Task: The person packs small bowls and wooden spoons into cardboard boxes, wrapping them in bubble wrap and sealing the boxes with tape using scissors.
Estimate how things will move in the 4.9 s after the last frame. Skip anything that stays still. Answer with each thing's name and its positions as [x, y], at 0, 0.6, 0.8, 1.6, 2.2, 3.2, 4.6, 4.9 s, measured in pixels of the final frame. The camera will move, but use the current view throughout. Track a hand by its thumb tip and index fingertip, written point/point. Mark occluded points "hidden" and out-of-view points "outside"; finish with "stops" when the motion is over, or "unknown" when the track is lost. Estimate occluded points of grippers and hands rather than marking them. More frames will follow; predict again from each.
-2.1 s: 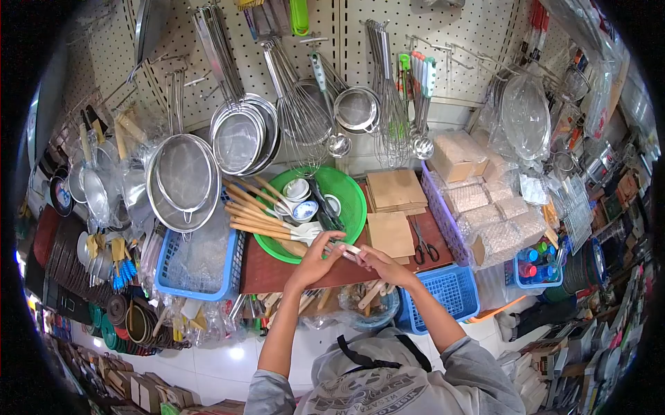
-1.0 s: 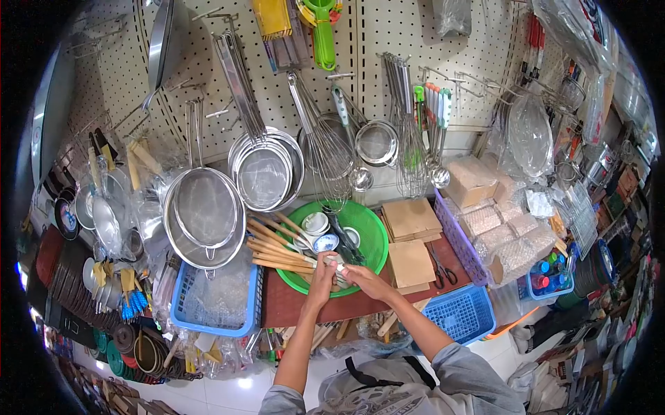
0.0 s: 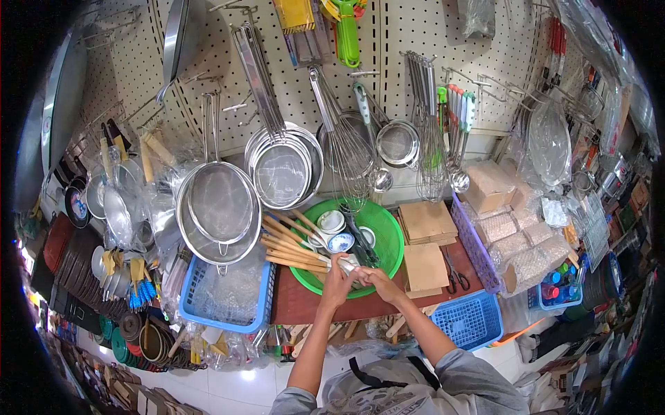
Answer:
left hand: [356, 267]/[344, 254] [349, 263]/[340, 251] [357, 267]/[344, 249] [344, 260]/[344, 251] [349, 261]/[351, 253] [353, 263]/[347, 250] [358, 265]/[346, 250] [350, 265]/[339, 251]

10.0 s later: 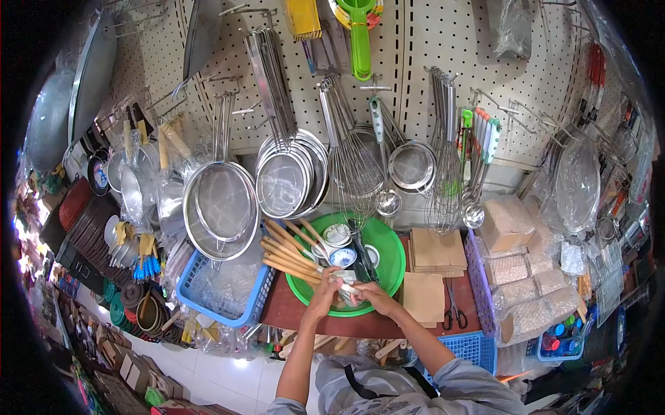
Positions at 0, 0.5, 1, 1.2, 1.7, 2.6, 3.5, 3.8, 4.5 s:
right hand: [358, 293]/[359, 302] [359, 293]/[363, 302] [358, 294]/[361, 301] [358, 291]/[363, 301] [358, 291]/[358, 301] [355, 291]/[355, 300] [356, 294]/[360, 302] [356, 293]/[358, 302] [355, 293]/[345, 301]

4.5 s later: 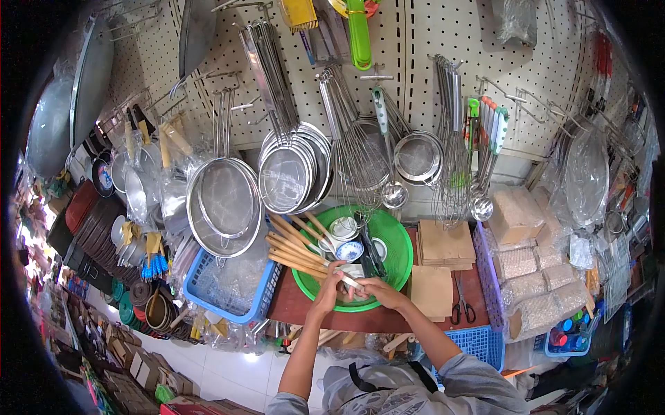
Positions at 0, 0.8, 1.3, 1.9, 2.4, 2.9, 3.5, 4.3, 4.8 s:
left hand: [339, 271]/[344, 263] [348, 274]/[347, 264] [338, 269]/[345, 264] [336, 269]/[344, 263] [338, 270]/[345, 264] [354, 280]/[345, 262] [350, 274]/[348, 266] [346, 273]/[345, 267] [341, 269]/[346, 271]
right hand: [361, 288]/[352, 296] [363, 289]/[350, 291] [362, 289]/[351, 291] [363, 288]/[356, 294] [363, 291]/[352, 293] [360, 283]/[367, 294] [364, 289]/[363, 296] [360, 286]/[364, 295] [361, 290]/[356, 295]

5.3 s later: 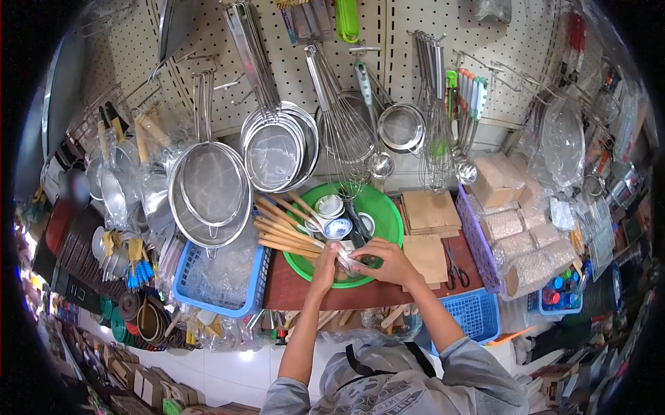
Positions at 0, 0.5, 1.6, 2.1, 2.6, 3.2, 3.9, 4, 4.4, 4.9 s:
roll of clear tape: [346, 257] [343, 270] [425, 317] [435, 307] [434, 306] [431, 306] stops
left hand: [331, 245]/[342, 252] [342, 262]/[338, 256] [424, 327]/[424, 318] [440, 311]/[442, 310] [440, 300]/[439, 300] [436, 295]/[425, 288] [436, 294]/[427, 286] [435, 294]/[425, 286] stops
right hand: [359, 266]/[353, 254] [361, 289]/[357, 285] [435, 316]/[437, 309] [441, 291]/[440, 288] [441, 285]/[439, 281] [437, 280]/[436, 276] stops

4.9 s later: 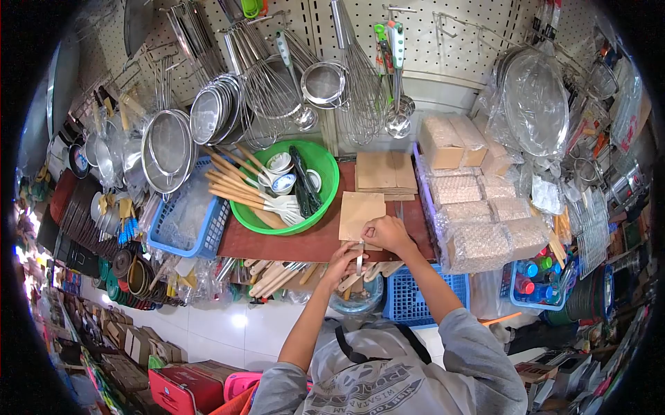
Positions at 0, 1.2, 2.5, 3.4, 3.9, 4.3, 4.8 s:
black-handled scissors: [401, 215] [401, 215] [398, 237] [392, 253] [392, 255] [385, 253] [383, 252]
right hand: [366, 236]/[368, 233] [371, 243]/[363, 237] [389, 248]/[395, 242] [389, 268]/[399, 260] [392, 268]/[402, 262] [385, 266]/[392, 260] [385, 265]/[389, 260]

